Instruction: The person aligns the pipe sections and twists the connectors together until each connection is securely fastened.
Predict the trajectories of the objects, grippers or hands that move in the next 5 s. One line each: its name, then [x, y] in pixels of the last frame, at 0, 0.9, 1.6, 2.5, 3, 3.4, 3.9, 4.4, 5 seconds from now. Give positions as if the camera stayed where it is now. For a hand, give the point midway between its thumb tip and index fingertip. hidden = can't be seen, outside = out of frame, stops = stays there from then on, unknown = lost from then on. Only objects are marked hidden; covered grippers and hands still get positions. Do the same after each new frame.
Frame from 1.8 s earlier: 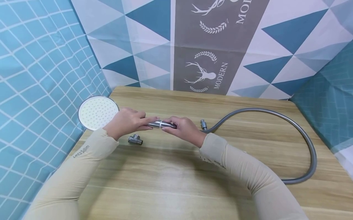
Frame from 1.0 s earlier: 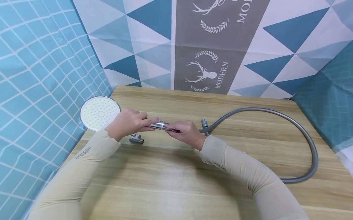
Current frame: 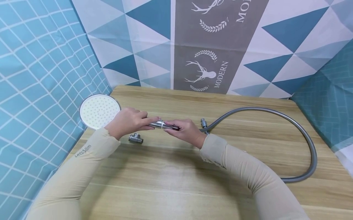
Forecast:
right hand: [161, 128] [161, 128] [160, 126] [160, 126] [160, 127] [160, 127] [158, 125] [160, 121] [159, 122]

